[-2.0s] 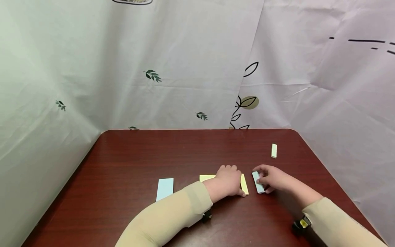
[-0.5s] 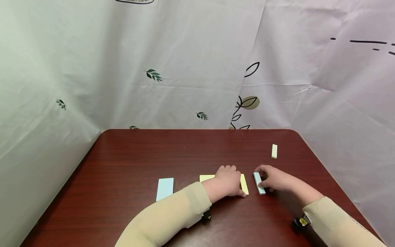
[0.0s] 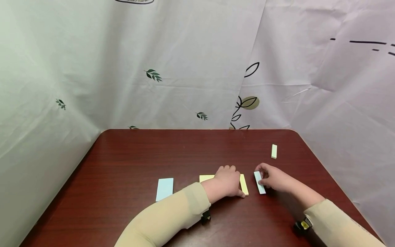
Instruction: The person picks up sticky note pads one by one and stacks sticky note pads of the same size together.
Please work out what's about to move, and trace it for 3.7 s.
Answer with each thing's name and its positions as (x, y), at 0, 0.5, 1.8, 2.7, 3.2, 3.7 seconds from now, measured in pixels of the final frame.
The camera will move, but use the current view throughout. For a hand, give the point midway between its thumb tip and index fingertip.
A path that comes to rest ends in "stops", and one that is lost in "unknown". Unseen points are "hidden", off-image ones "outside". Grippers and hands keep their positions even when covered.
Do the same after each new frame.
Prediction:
narrow light blue sticky note pad: (260, 183) (253, 181) (245, 183) stops
right hand: (256, 180) (249, 176) (241, 180) (241, 180) unknown

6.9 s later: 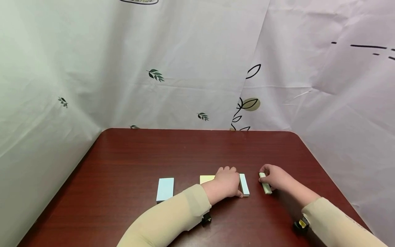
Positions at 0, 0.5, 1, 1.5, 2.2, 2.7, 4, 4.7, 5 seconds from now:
right hand: (259, 180) (257, 182) (261, 184) (261, 186) (261, 185) (264, 194) (265, 195) (262, 183) (261, 181)

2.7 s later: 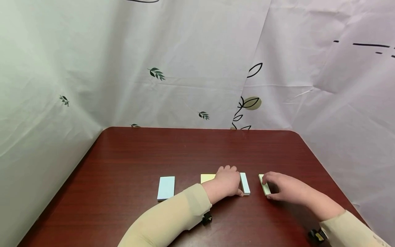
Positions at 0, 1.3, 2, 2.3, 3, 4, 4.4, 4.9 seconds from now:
narrow pale green sticky note pad: (265, 185) (265, 184) (265, 184) (265, 184) (265, 184) (258, 178) (250, 180) (248, 180)
right hand: (264, 193) (265, 194) (263, 182) (262, 180) (262, 184) (254, 173) (246, 174) (244, 175)

